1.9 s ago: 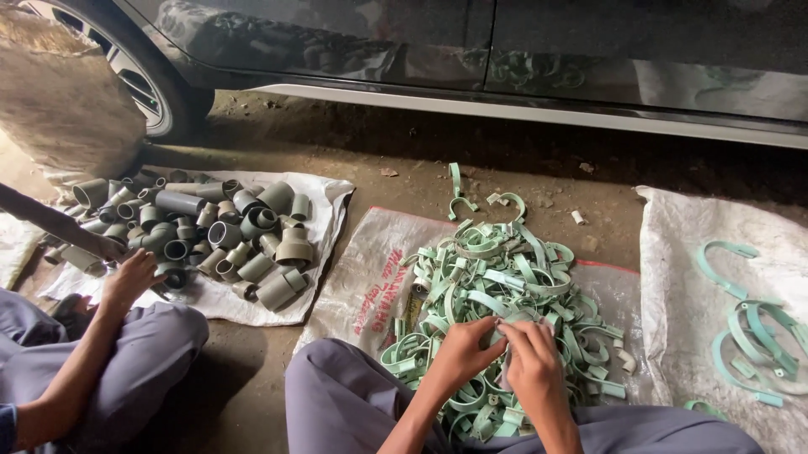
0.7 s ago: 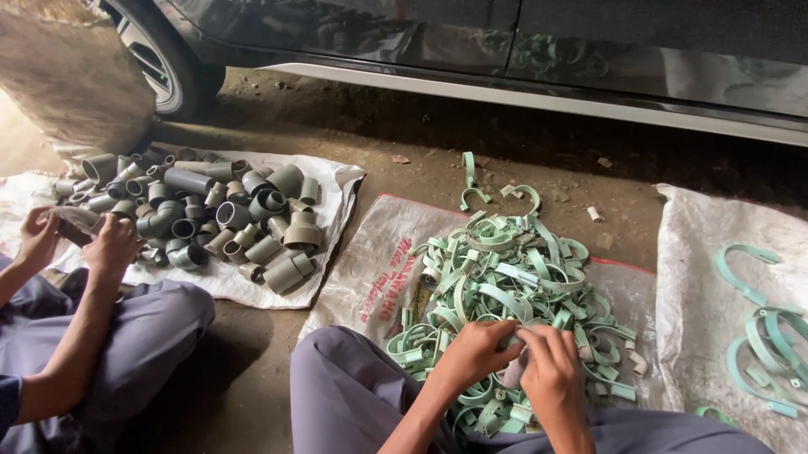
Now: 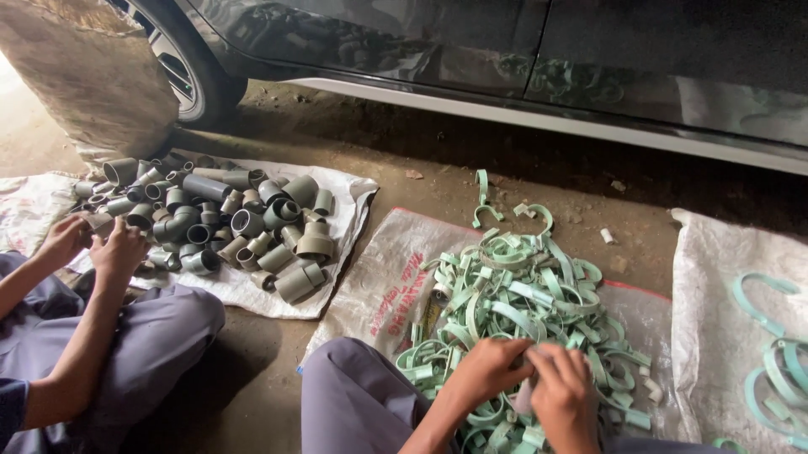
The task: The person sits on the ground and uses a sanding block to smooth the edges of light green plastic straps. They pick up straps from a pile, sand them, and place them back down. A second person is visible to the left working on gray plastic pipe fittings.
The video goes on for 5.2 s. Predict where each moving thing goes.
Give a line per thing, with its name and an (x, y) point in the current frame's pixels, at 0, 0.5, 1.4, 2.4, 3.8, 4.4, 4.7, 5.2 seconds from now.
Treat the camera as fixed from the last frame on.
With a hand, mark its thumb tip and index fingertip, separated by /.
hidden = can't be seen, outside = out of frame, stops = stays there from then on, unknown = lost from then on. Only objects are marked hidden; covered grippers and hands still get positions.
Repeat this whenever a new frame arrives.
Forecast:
light green curved plastic strap: (525, 354) (542, 348) (547, 345) (552, 351) (558, 352) (552, 338) (542, 343) (541, 347)
pinkish-gray sanding pad: (525, 393) (554, 377) (565, 374) (563, 381) (557, 385) (561, 374) (560, 366) (562, 388)
left hand: (533, 364)/(520, 362) (538, 364)/(538, 358) (535, 369)/(538, 351) (542, 371)/(547, 351) (548, 371)/(546, 342) (545, 352)/(545, 327) (545, 357)/(549, 329) (548, 364)/(549, 336)
right hand: (551, 359)/(532, 350) (556, 360)/(546, 348) (558, 363)/(537, 355) (606, 372)/(576, 341) (597, 348)/(581, 342) (603, 342)/(600, 333) (559, 351)/(554, 339) (570, 359)/(556, 344)

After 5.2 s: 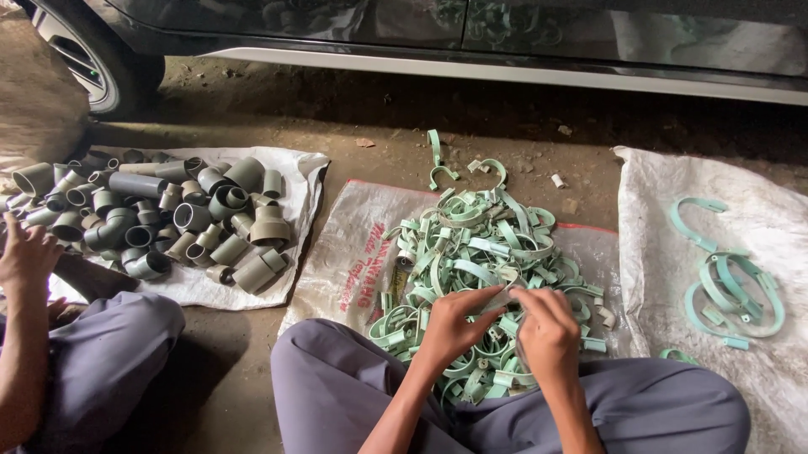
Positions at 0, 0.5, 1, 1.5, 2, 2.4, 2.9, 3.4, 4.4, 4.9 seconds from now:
pinkish-gray sanding pad: (520, 334) (516, 343) (518, 333) (523, 326) (536, 321) (515, 347) (512, 347) (514, 345) (516, 328) (517, 330)

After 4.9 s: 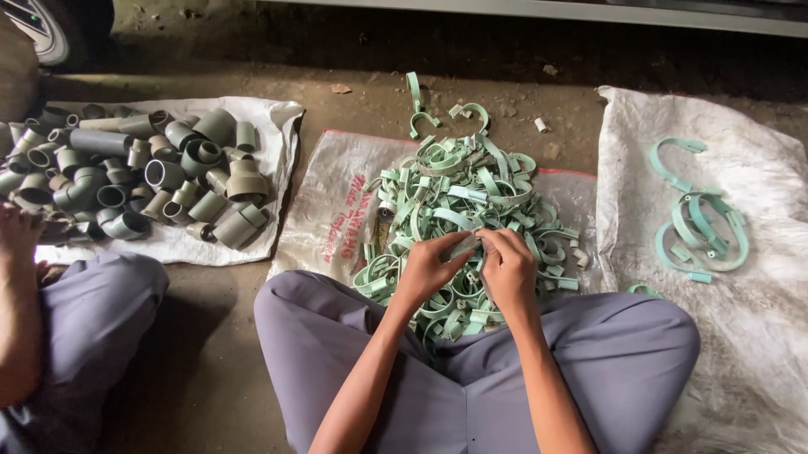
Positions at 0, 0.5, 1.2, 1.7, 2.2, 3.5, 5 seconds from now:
pinkish-gray sanding pad: (486, 267) (482, 266) (489, 280) (491, 280) (488, 283) (483, 291) (488, 276)
right hand: (487, 234)/(476, 234) (484, 238)/(472, 239) (488, 241)/(479, 243) (493, 239)/(484, 240) (488, 240)/(478, 241) (488, 248)/(474, 248) (511, 239)/(500, 234)

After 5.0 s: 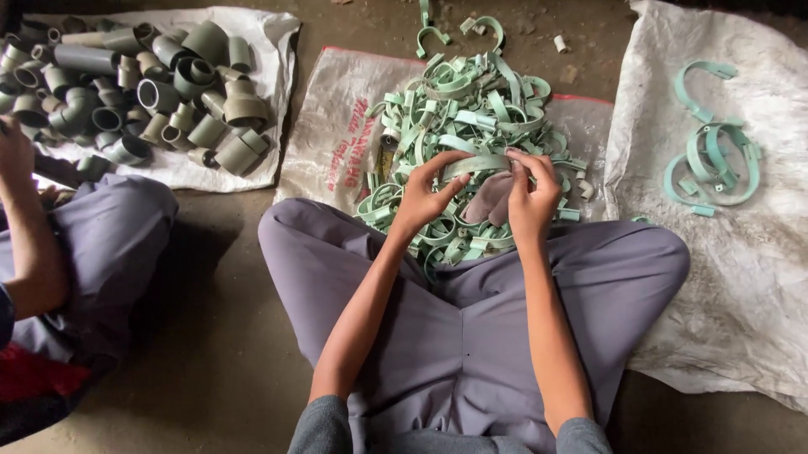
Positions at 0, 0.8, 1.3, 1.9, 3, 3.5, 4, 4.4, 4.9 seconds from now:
pinkish-gray sanding pad: (492, 198) (489, 195) (479, 194) (477, 201) (502, 206) (484, 193) (498, 180) (491, 179) (492, 189)
right hand: (518, 160)/(508, 155) (511, 156)/(504, 152) (495, 167)/(485, 159) (492, 167)/(478, 157) (514, 158)/(509, 159) (498, 161)/(488, 165) (510, 157)/(509, 158) (493, 162)/(492, 168) (504, 160)/(502, 164)

